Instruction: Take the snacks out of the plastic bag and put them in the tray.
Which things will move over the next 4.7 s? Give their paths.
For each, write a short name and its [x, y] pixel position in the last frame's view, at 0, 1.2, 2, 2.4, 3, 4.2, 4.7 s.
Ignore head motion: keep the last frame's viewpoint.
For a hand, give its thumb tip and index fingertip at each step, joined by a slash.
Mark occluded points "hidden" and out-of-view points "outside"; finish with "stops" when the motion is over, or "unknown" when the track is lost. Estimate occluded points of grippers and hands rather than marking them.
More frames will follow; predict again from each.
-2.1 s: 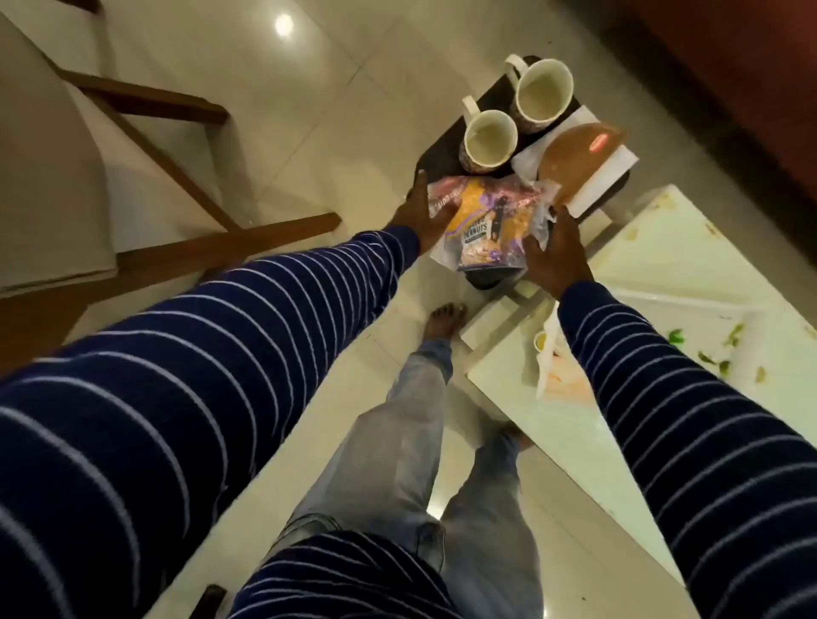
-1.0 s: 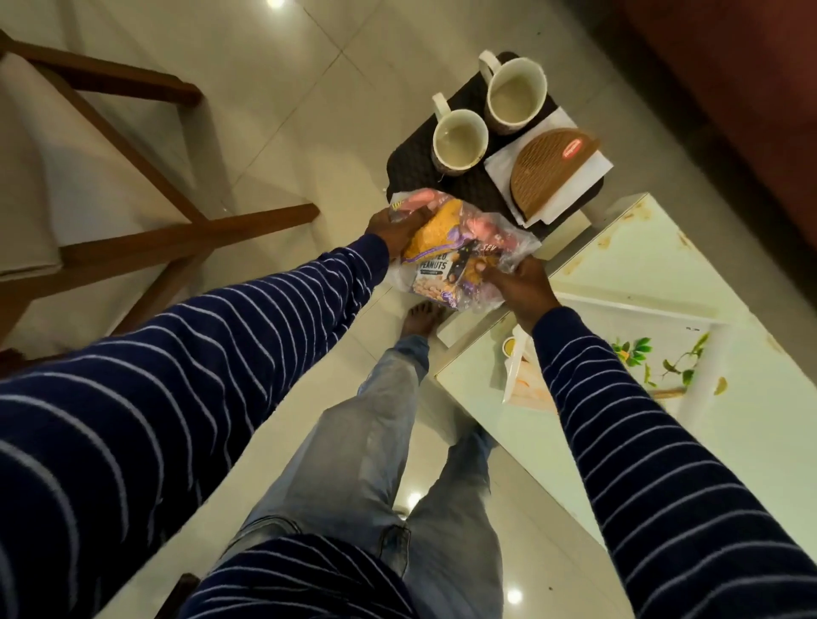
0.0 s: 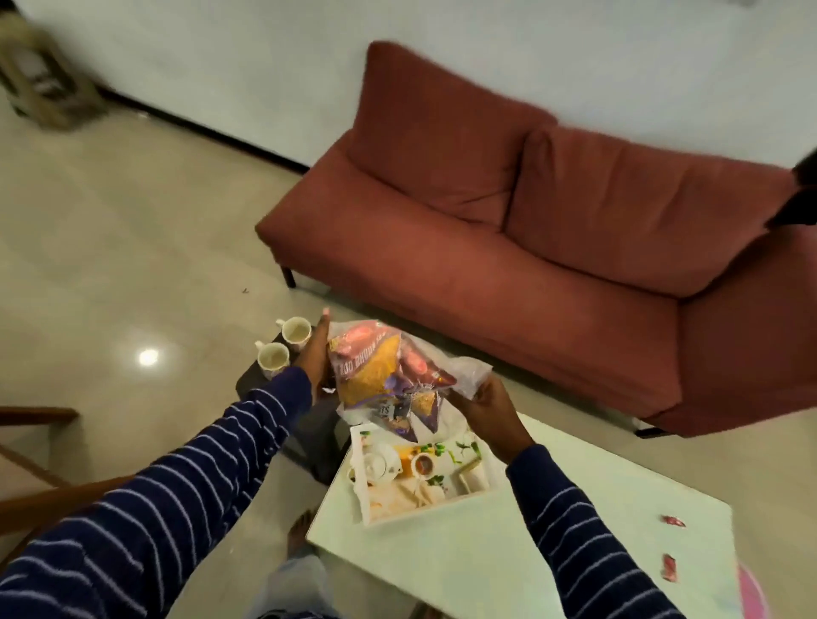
clear plastic zip bag with red seal: [396, 379] [606, 409] [741, 456] [770, 551] outside outside outside
red and yellow aloo bhujia packet: [365, 361] [530, 457] hidden hidden hidden hidden hidden
left hand: [339, 308]/[366, 347] [625, 270]/[616, 350] [669, 282]/[632, 273] outside outside outside outside
right hand: [446, 389]/[447, 368] [724, 391]/[753, 342] outside outside outside outside outside

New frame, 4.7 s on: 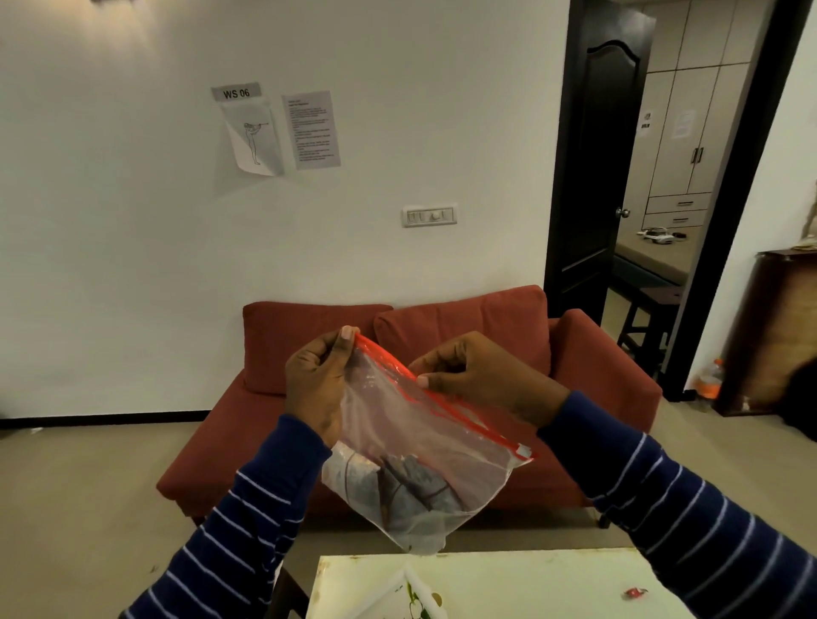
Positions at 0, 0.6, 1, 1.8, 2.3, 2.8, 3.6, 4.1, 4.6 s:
clear plastic zip bag with red seal: [419, 449] [432, 475] [457, 479] [414, 557] outside outside outside outside outside
red and yellow aloo bhujia packet: hidden hidden hidden hidden hidden hidden outside [371, 601] [400, 590]
left hand: [350, 331]/[359, 333] [392, 367]/[372, 359] [404, 431]/[423, 419] [386, 486]/[389, 467] outside/[388, 595] outside outside outside outside
right hand: [420, 378]/[412, 379] [425, 362]/[426, 382] [431, 363]/[428, 375] [408, 466]/[413, 469] outside outside outside [407, 591]/[407, 581] [414, 591]/[420, 573]

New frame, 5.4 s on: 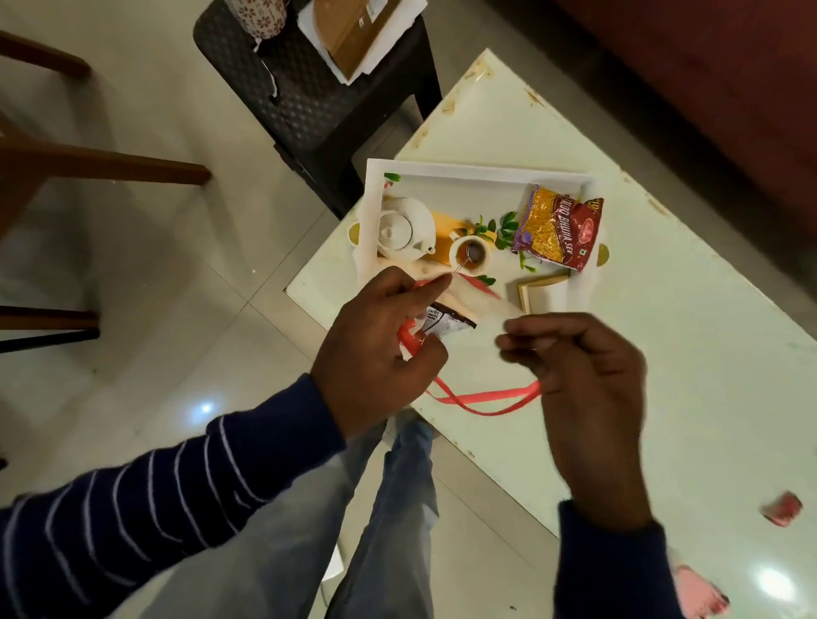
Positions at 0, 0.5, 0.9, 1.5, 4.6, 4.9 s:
clear plastic zip bag with red seal: [475, 347] [522, 339] [500, 346] [481, 254] [501, 311] [495, 292]
salted peanuts packet: [446, 319] [501, 294] [545, 273] [608, 245] [534, 301] [534, 301]
red and yellow aloo bhujia packet: hidden hidden hidden hidden [493, 314] [676, 313]
left hand: [445, 335]/[446, 272] [479, 333]/[492, 273] [466, 334]/[474, 276] [460, 203]/[473, 160] [484, 399]/[488, 282] [426, 328]/[431, 256]

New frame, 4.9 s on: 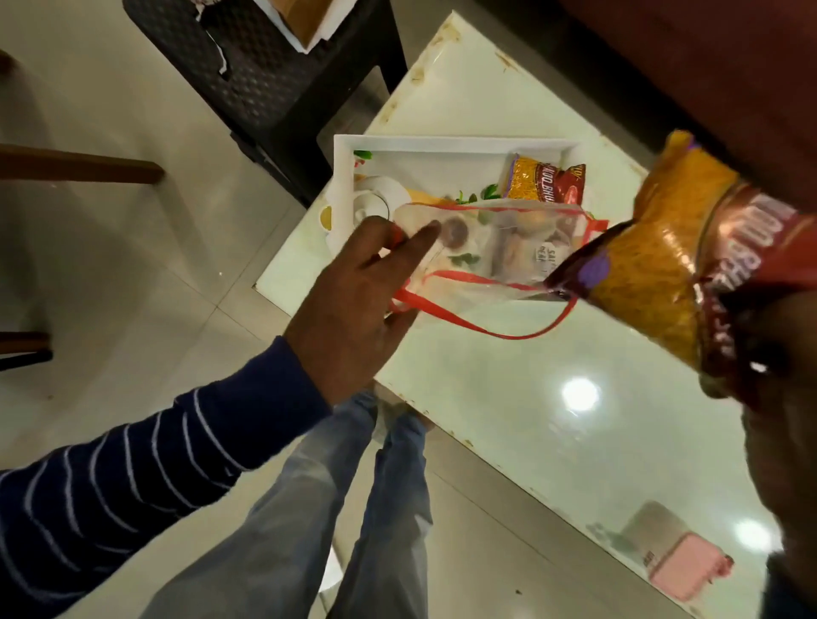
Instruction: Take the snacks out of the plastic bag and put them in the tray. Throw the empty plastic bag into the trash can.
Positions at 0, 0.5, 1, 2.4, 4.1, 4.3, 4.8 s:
clear plastic zip bag with red seal: [492, 259] [425, 232] [430, 243] hidden hidden hidden hidden
red and yellow aloo bhujia packet: [696, 262] [529, 249] [515, 237] hidden hidden hidden hidden
left hand: [417, 307]/[417, 224] [372, 303]/[353, 221] [368, 304]/[361, 222] unknown
right hand: [718, 284]/[693, 304] [538, 252]/[537, 251] [534, 225]/[548, 212] unknown

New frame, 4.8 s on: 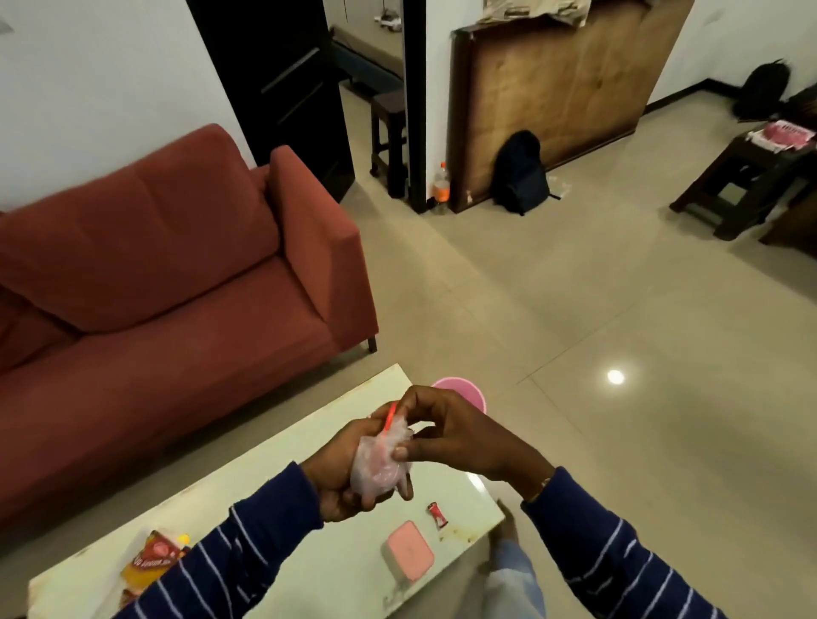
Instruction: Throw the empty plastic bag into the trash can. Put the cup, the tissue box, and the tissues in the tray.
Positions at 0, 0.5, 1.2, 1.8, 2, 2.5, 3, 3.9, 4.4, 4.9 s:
clear plastic zip bag with red seal: [382, 459] [466, 391] [448, 409] [448, 409] hidden hidden hidden hidden hidden hidden
left hand: [404, 411]/[419, 453] [468, 393]/[462, 395] [406, 456]/[385, 443] outside outside outside outside outside outside outside
right hand: [400, 444]/[406, 426] [482, 385]/[484, 378] [450, 400]/[447, 395] [271, 521]/[264, 513] [211, 550]/[204, 540] outside outside outside outside outside

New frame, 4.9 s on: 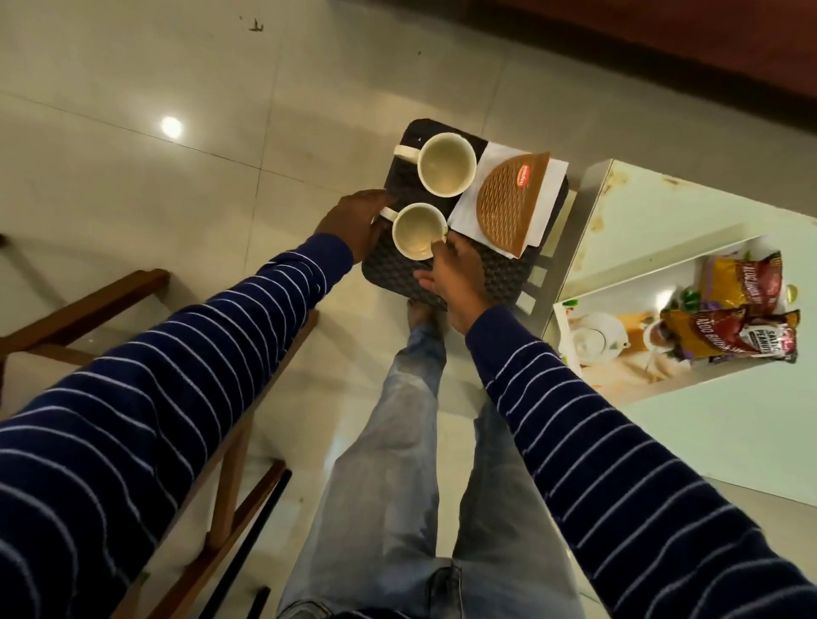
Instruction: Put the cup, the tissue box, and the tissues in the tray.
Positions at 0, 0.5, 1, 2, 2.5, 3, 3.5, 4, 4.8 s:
white floral mug: [419, 231] [429, 238] [594, 312] [609, 329] hidden hidden hidden [621, 331] [621, 331]
white floral mug: [447, 165] [447, 165] [447, 165] [447, 165] [447, 165] [447, 165] [447, 164] [513, 277] [655, 425]
left hand: [384, 221]/[393, 202] [396, 241]/[397, 239] [575, 350]/[563, 357] [622, 367]/[606, 383] [545, 325]/[540, 320] [395, 167]/[381, 126] [400, 164]/[401, 145] [495, 323]/[494, 317] [675, 481]/[662, 481]
right hand: [435, 240]/[434, 234] [450, 248]/[448, 233] [633, 312]/[623, 297] [638, 312]/[623, 300] [613, 294]/[619, 272] [470, 182]/[476, 165] [467, 173]/[472, 159] [541, 253]/[532, 240] [678, 412]/[669, 402]

